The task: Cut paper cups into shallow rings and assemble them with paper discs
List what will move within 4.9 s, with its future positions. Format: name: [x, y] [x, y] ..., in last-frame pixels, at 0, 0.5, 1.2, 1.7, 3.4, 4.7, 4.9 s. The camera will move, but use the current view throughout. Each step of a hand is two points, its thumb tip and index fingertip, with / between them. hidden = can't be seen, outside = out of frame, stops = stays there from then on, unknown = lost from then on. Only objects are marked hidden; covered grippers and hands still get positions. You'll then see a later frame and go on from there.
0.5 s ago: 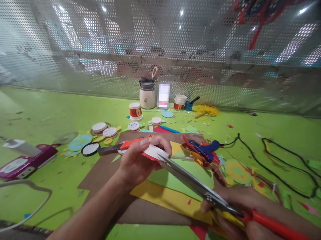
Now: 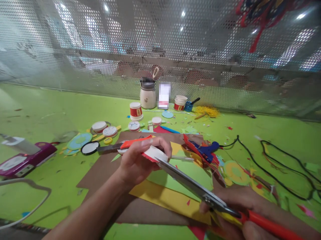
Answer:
shallow white and red paper cup base: [155, 155] [156, 155] [157, 155] [157, 155] [158, 153] [175, 168] [186, 186]
large scissors with red and yellow handles: [209, 199] [208, 199] [207, 197] hidden [207, 193] [218, 163] [210, 159]
left hand: [148, 141]/[168, 157] [149, 141]/[168, 159] [152, 140]/[168, 160] [154, 142]/[169, 161] [158, 139]/[168, 160] [180, 145]/[182, 174] [193, 158]/[195, 189]
right hand: [219, 214]/[205, 215] [232, 226]/[206, 209] [226, 229]/[204, 207] unknown

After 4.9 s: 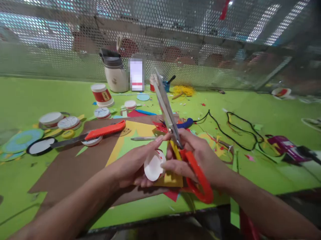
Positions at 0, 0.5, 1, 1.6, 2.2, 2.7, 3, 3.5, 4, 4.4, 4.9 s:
shallow white and red paper cup base: [154, 165] [164, 137] [155, 133] [123, 126] [130, 126] [127, 123] [126, 122] [130, 126] stops
large scissors with red and yellow handles: [175, 135] [186, 123] [185, 126] [184, 144] [183, 141] [178, 143] [176, 144] stops
left hand: [162, 138]/[165, 166] [163, 146]/[161, 129] [150, 137]/[150, 135] [113, 125]/[126, 123] [120, 119]/[136, 109] [121, 118]/[130, 106] [120, 116]/[129, 105] [125, 116]/[134, 110] [121, 116]/[134, 108] [121, 117]/[135, 108] [120, 117]/[133, 107]
right hand: [162, 168]/[163, 145] [171, 134]/[175, 127] [178, 138]/[172, 133] [208, 153]/[182, 137] [205, 149]/[182, 135] [200, 152]/[180, 138] [198, 153]/[177, 139] [194, 152]/[178, 139] [197, 149]/[177, 138] [195, 150]/[175, 139] [194, 151]/[175, 139]

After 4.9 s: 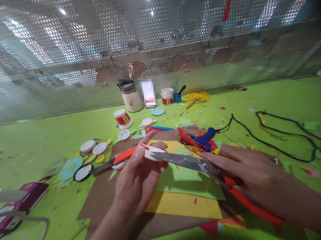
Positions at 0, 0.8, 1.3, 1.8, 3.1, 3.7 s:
large scissors with red and yellow handles: [205, 166] [205, 165] [207, 166] [209, 166] [216, 164] [216, 167]
left hand: [145, 146]/[153, 130] [146, 148]/[154, 132] [148, 148]/[155, 133] [150, 149]/[155, 132] [150, 152]/[153, 135] [165, 162]/[157, 133]
right hand: [228, 171]/[202, 158] [230, 171]/[204, 158] [230, 172]/[205, 159] [231, 171]/[205, 159] [217, 170]/[199, 162] [219, 173]/[202, 164]

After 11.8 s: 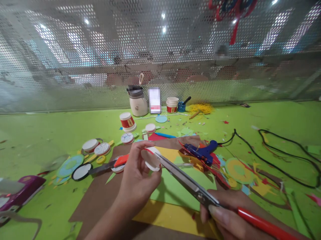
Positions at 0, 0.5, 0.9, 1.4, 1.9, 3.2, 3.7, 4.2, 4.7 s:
shallow white and red paper cup base: [152, 159] [150, 156] [153, 156] [161, 168] [180, 175] [179, 164] [153, 151] [157, 152] [157, 153]
large scissors with red and yellow handles: hidden hidden [212, 168] [214, 171] [216, 176] [229, 180] [197, 178] [201, 173] [202, 173]
left hand: [162, 170]/[154, 148] [155, 168]/[153, 144] [159, 172]/[159, 145] [152, 192]/[174, 153] [185, 187]/[189, 179] [172, 157]/[184, 154] [146, 145]/[157, 141] [148, 146]/[160, 143] [152, 149]/[163, 145]

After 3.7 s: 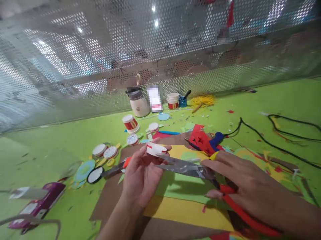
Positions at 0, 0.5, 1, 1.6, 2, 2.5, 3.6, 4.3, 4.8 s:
shallow white and red paper cup base: [156, 150] [160, 151] [161, 152] [162, 152] [163, 152] stops
large scissors with red and yellow handles: [203, 173] [207, 167] [207, 167] [208, 166] [209, 166] [209, 168] [210, 170] stops
left hand: [149, 145]/[159, 140] [151, 146]/[162, 142] [155, 149]/[166, 143] [156, 147]/[163, 143] [155, 148]/[163, 143] [159, 151]/[164, 144] [158, 152]/[163, 145] [157, 152]/[164, 145] [155, 152]/[162, 143]
right hand: [210, 192]/[203, 168] [215, 183]/[206, 162] [218, 183]/[208, 161] [216, 181]/[208, 160] [219, 181]/[209, 160] [220, 182]/[208, 163] [221, 184]/[209, 166] [239, 175]/[212, 164] [241, 175]/[212, 164]

